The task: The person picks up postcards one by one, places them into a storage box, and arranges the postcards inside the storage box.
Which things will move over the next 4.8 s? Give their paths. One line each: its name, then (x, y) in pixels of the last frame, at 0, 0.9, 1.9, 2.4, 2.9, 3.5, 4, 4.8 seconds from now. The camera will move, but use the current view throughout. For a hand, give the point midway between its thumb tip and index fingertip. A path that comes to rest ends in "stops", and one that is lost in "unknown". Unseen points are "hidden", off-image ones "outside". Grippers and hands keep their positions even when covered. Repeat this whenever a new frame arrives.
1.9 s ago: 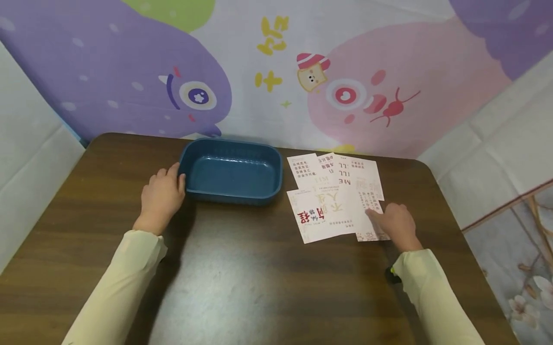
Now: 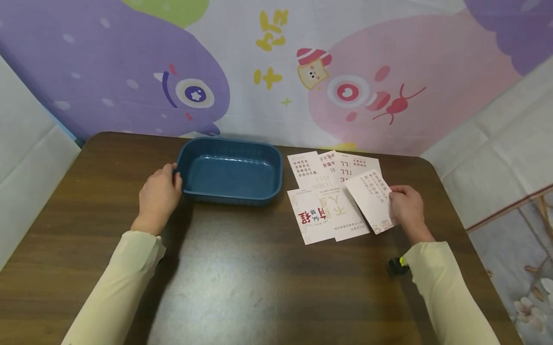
postcard with lines of small red text: (373, 201) (355, 195) (321, 183) (310, 181) (298, 176) (284, 173) (273, 172) (253, 171)
right hand: (384, 189) (359, 177) (320, 164) (308, 161) (296, 156) (282, 154) (271, 152) (254, 153)

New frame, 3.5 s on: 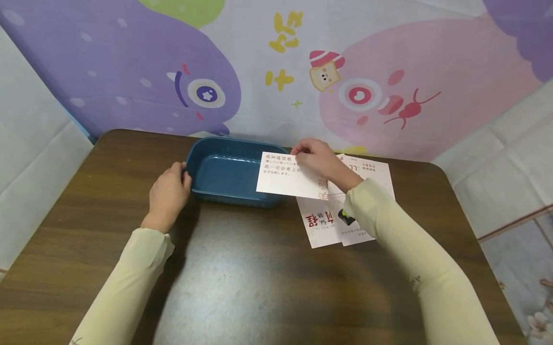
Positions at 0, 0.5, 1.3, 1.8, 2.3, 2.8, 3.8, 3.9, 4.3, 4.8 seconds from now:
postcard with lines of small red text: (293, 175) (282, 173) (263, 173) (254, 171) (246, 171) (246, 174) (245, 181) (245, 182) stops
right hand: (291, 156) (280, 154) (263, 154) (256, 154) (248, 153) (247, 156) (245, 167) (245, 168) (246, 172) (248, 177)

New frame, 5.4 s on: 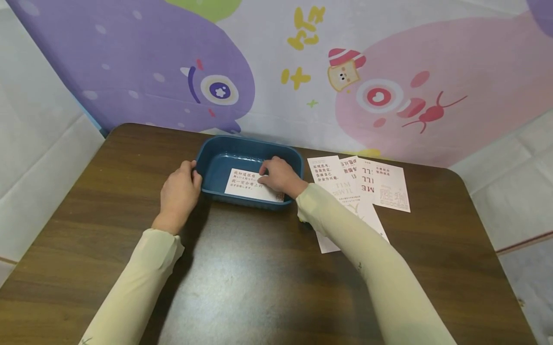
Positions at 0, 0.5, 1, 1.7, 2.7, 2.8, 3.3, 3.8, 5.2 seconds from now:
right hand: (258, 177) (259, 174) (264, 166) (282, 157) (317, 158) (321, 160) (341, 164) (355, 174) (359, 200)

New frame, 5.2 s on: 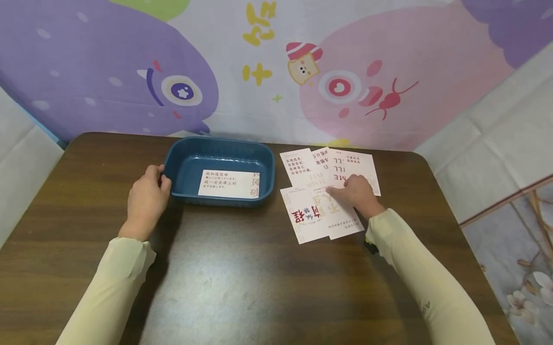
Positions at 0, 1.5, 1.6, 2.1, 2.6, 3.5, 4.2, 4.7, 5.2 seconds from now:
postcard with large gold characters: (338, 211) (336, 209) (335, 206) (339, 197) (333, 187) (309, 175) (297, 170) (293, 167) (286, 166)
right hand: (332, 190) (334, 179) (334, 177) (330, 170) (316, 161) (287, 153) (275, 149) (273, 146) (265, 146)

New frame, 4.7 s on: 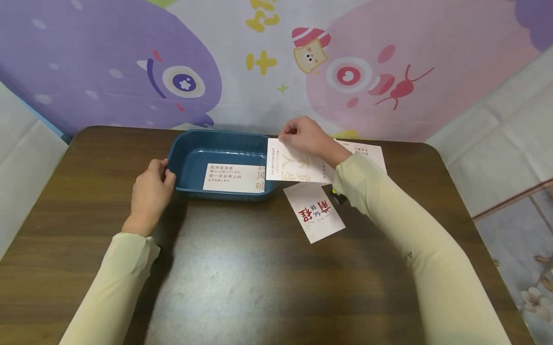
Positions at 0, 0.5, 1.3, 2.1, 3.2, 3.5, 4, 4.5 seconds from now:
postcard with large gold characters: (300, 161) (293, 160) (279, 159) (265, 160) (236, 163) (232, 165) (232, 174) (234, 177)
right hand: (278, 139) (270, 139) (256, 139) (243, 140) (217, 141) (215, 143) (217, 153) (224, 162)

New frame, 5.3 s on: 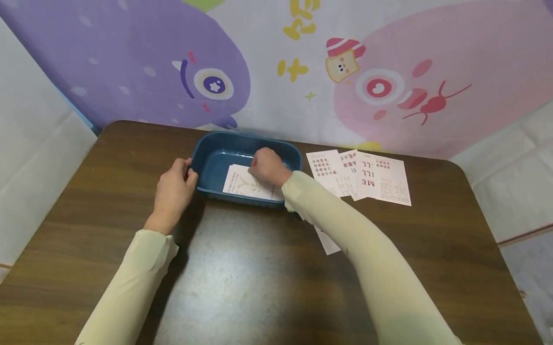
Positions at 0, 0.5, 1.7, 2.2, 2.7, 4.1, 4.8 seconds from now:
postcard with large red characters: (329, 240) (329, 240) (329, 240) (329, 240) (348, 224) (359, 214) (356, 187)
right hand: (251, 171) (270, 160) (335, 180) (346, 206) (337, 212) (349, 189) (335, 160)

